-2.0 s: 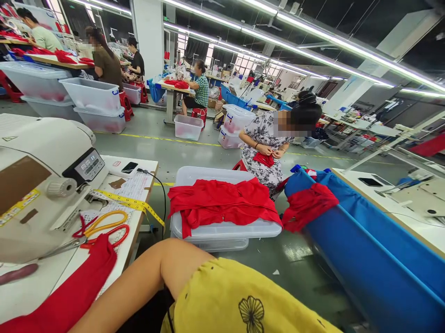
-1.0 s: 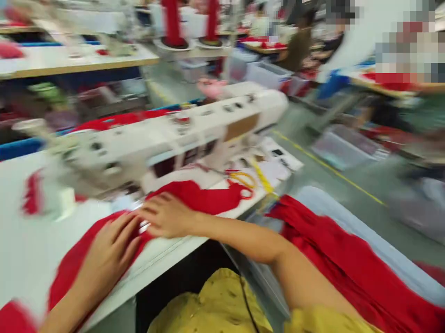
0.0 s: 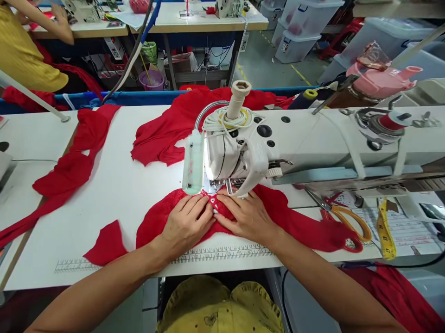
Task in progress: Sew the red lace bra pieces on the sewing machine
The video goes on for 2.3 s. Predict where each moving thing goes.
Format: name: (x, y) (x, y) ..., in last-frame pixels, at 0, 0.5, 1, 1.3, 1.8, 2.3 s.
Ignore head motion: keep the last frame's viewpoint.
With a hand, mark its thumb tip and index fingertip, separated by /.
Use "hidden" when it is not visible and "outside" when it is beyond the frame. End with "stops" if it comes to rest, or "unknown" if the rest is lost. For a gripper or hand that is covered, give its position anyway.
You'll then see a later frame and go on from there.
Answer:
right hand: (217, 212)/(217, 196) (216, 217)/(220, 190) (214, 224)/(222, 192) (215, 228)/(222, 194) stops

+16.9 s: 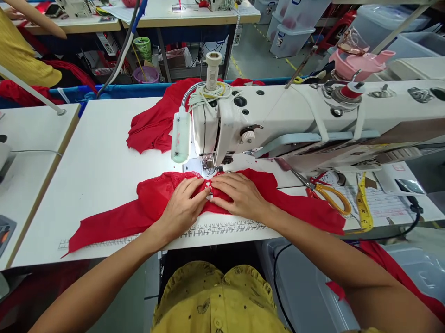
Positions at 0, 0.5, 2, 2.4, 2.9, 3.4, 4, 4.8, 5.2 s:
red lace bra piece: (209, 192) (208, 190) (207, 191) (208, 190) (207, 191) (208, 191) (216, 201) (205, 208) (210, 206)
left hand: (206, 198)/(211, 190) (200, 195)/(207, 184) (208, 204)/(204, 181) (208, 204)/(204, 181) (208, 204)/(204, 183) (208, 203)/(204, 182) (205, 190)/(201, 190) (202, 202)/(204, 208) (215, 219)/(208, 207)
right hand: (212, 197)/(211, 186) (211, 202)/(212, 182) (212, 209)/(212, 183) (213, 209)/(211, 183) (213, 208)/(211, 189) (214, 204)/(214, 185) (233, 196)/(225, 197) (215, 204)/(210, 205) (217, 198)/(216, 203)

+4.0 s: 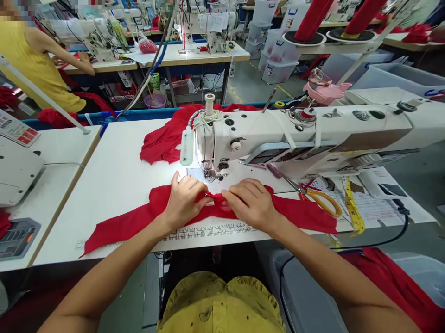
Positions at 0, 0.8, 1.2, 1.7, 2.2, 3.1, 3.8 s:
red lace bra piece: (216, 202) (207, 207) (212, 206) (214, 203) (210, 202) stops
pink thread snips: (257, 166) (257, 166) (257, 166) (257, 166) (244, 176) (218, 197) (218, 201)
left hand: (207, 193)/(203, 193) (205, 202)/(206, 207) (215, 216)/(210, 205) (208, 200)/(206, 202) (208, 198)/(206, 201) (206, 199)/(206, 202) (205, 197)/(203, 198)
right hand: (230, 196)/(223, 197) (215, 203)/(211, 204) (217, 199)/(216, 203) (231, 189)/(229, 192) unknown

